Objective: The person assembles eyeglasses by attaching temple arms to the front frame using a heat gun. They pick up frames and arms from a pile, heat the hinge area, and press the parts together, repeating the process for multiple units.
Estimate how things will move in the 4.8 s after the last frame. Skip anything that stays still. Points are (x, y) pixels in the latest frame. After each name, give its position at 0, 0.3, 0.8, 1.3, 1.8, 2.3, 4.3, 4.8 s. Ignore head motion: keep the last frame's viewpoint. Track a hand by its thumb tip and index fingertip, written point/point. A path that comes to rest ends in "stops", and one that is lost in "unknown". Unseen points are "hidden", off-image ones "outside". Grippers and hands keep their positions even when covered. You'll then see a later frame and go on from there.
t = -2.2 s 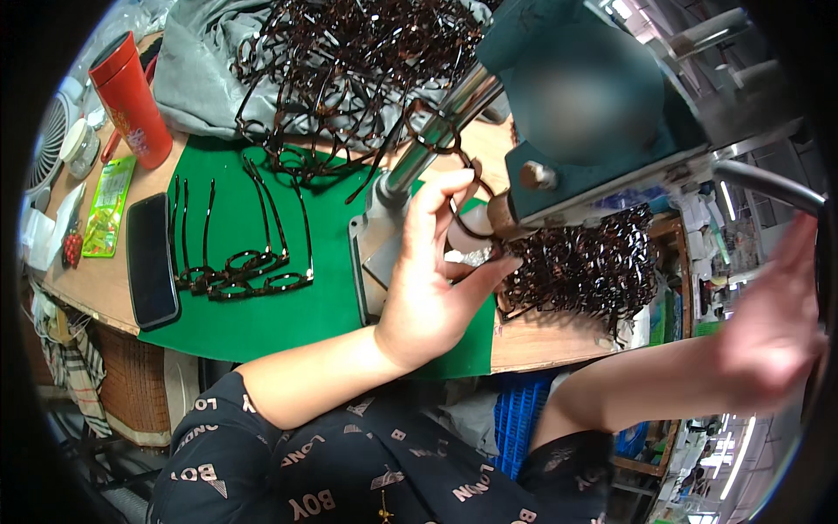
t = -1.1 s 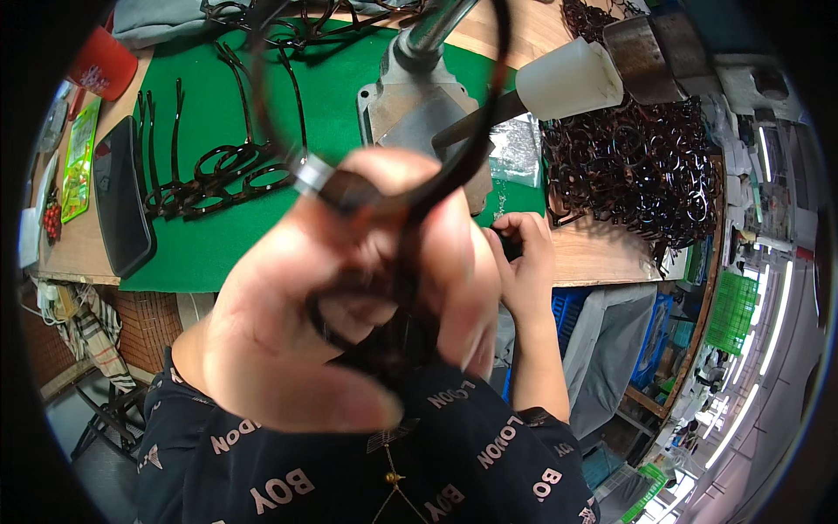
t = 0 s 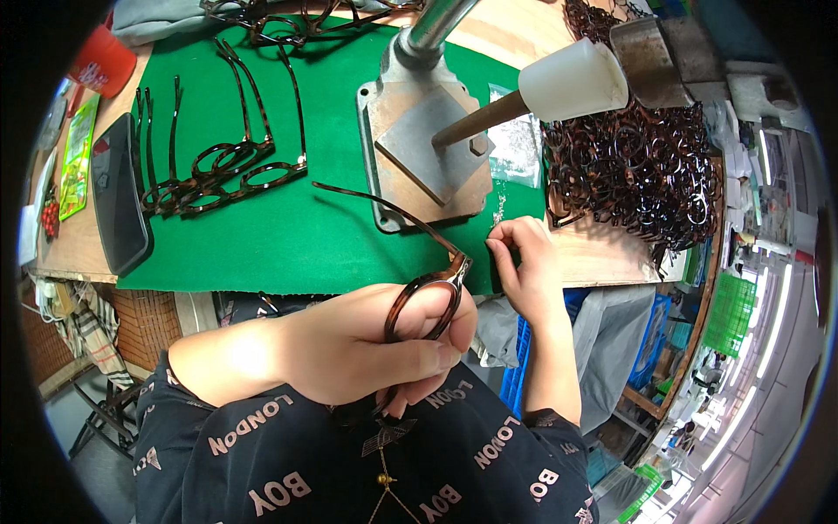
tortoiseshell eyeglass frame: (409, 354) (417, 353) (411, 356) (417, 354) (415, 355) (415, 357) (585, 201) (274, 198)
left hand: (455, 361)/(453, 357) (470, 364)/(470, 361) (454, 371)/(455, 371) (462, 365)/(463, 366) (465, 362)/(471, 366) (467, 367)/(478, 360) (644, 159)/(621, 241) (300, 217)/(262, 211)
right hand: (494, 244)/(500, 239) (487, 284)/(499, 273) (461, 276)/(473, 266) (467, 272)/(482, 258) (472, 267)/(476, 237) (465, 261)/(467, 237) unknown

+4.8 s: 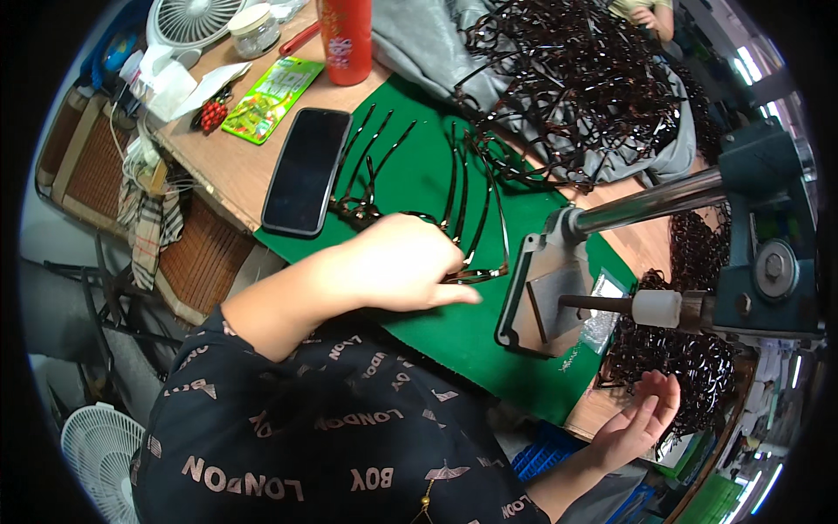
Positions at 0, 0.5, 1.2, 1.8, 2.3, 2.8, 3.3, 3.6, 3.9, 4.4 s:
tortoiseshell eyeglass frame: hidden hidden (566, 52) (545, 325) (440, 232) (512, 187) (554, 245) (597, 300) stops
left hand: (467, 301)/(435, 278) (491, 106)/(488, 100) (591, 43)/(607, 27) (481, 372)/(543, 341) (392, 315)/(442, 231) (497, 329)/(480, 136) (531, 364)/(533, 198) (535, 404)/(599, 289) (545, 390)/(607, 313) (547, 390)/(603, 308)
right hand: (652, 399)/(670, 378) (635, 408)/(654, 390) (599, 391)/(607, 377) (534, 349)/(499, 345) (555, 386)/(560, 382) (556, 374)/(559, 374) (554, 376)/(560, 376) (574, 381)/(579, 379) (561, 389)/(568, 388) (559, 383)/(567, 382)

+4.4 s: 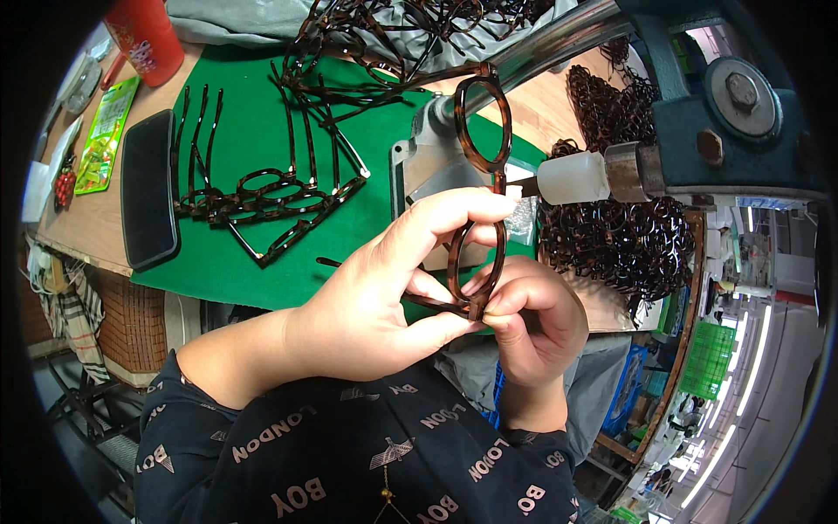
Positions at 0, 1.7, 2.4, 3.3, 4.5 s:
tortoiseshell eyeglass frame: (495, 190) (560, 101) (571, 110) (381, 379) (435, 376)
left hand: (468, 322)/(498, 202) (578, 241)/(576, 94) (595, 241)/(569, 79) (440, 460)/(453, 434) (481, 377)/(470, 379)
right hand: (479, 310)/(489, 306) (518, 278)/(529, 286) (723, 324)/(732, 278) (504, 290)/(509, 287) (472, 303)/(487, 298)

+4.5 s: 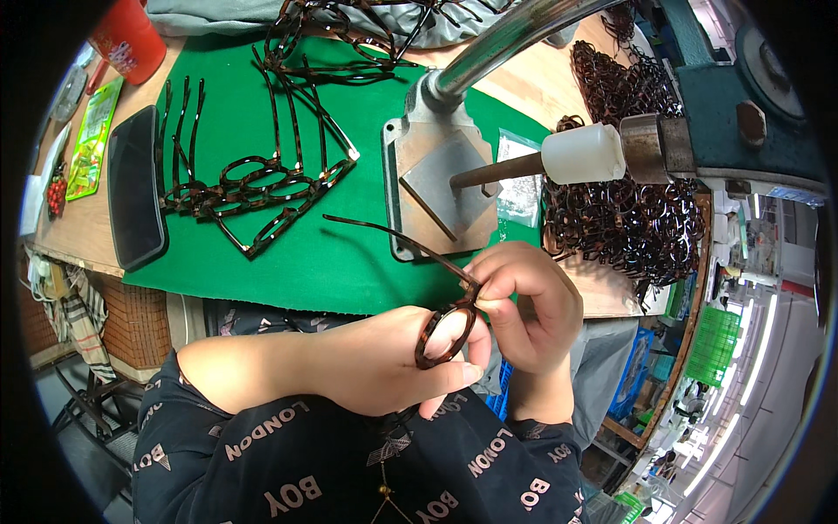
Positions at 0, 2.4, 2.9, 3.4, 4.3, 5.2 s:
tortoiseshell eyeglass frame: (429, 373) (576, 245) (362, 270) (365, 302) (268, 238) (268, 238)
left hand: (480, 374)/(468, 376) (635, 211)/(606, 282) (415, 274)/(365, 285) (416, 324)/(373, 320) outside unknown

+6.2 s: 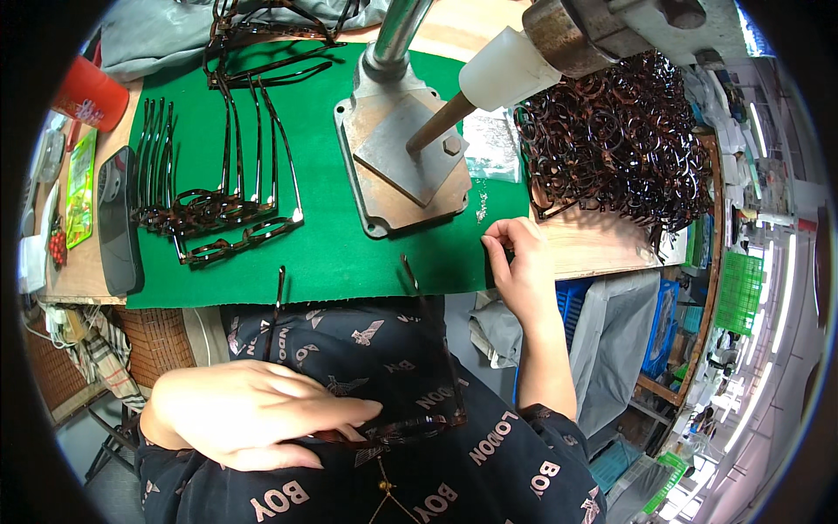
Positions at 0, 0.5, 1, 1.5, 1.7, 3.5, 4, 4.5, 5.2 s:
tortoiseshell eyeglass frame: (360, 432) (365, 155) (353, 149) (397, 132) (418, 126) outside (314, 77) (277, 322) (371, 355)
left hand: (320, 459)/(365, 398) (375, 356)/(319, 122) (386, 359)/(305, 112) (397, 299)/(373, 118) (404, 279)/(413, 124) (556, 119)/outside (342, 248)/(283, 53) (322, 386)/(348, 381) (430, 360)/(430, 346)
right hand: (490, 241)/(496, 239) (502, 225)/(503, 221) (501, 233)/(501, 230) (480, 247)/(484, 242) (440, 272)/(456, 263) unknown

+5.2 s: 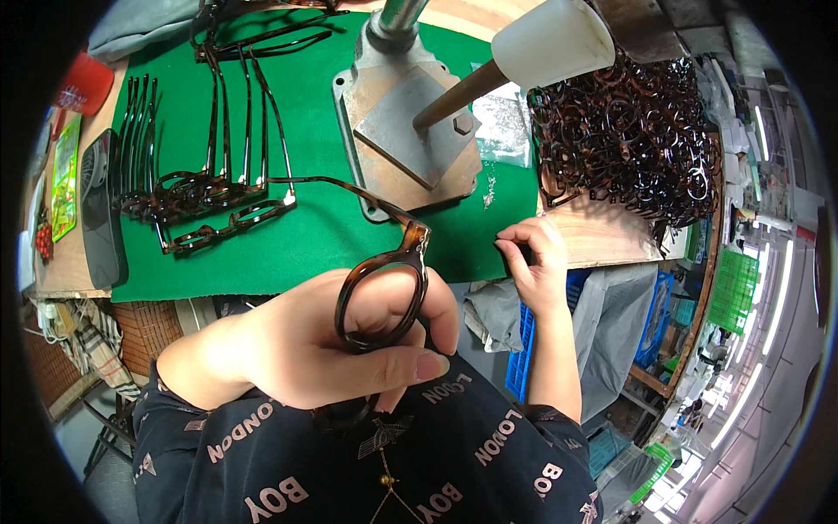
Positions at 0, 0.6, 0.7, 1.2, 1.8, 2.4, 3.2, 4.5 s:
tortoiseshell eyeglass frame: (373, 360) (395, 360) (391, 361) (395, 357) (401, 359) (357, 358) (376, 353) (370, 350)
left hand: (440, 367)/(439, 350) (460, 361)/(449, 358) (456, 360)/(441, 361) (453, 360)/(436, 366) (472, 362)/(465, 362) (436, 366)/(435, 350) (448, 357)/(449, 348) (445, 358)/(443, 342)
right hand: (502, 242)/(509, 238) (454, 258)/(469, 251) (442, 254)/(458, 248) (442, 267)/(459, 245) (467, 243)/(479, 210) (493, 218)/(498, 215) (480, 232)/(487, 225) (479, 228)/(485, 222)

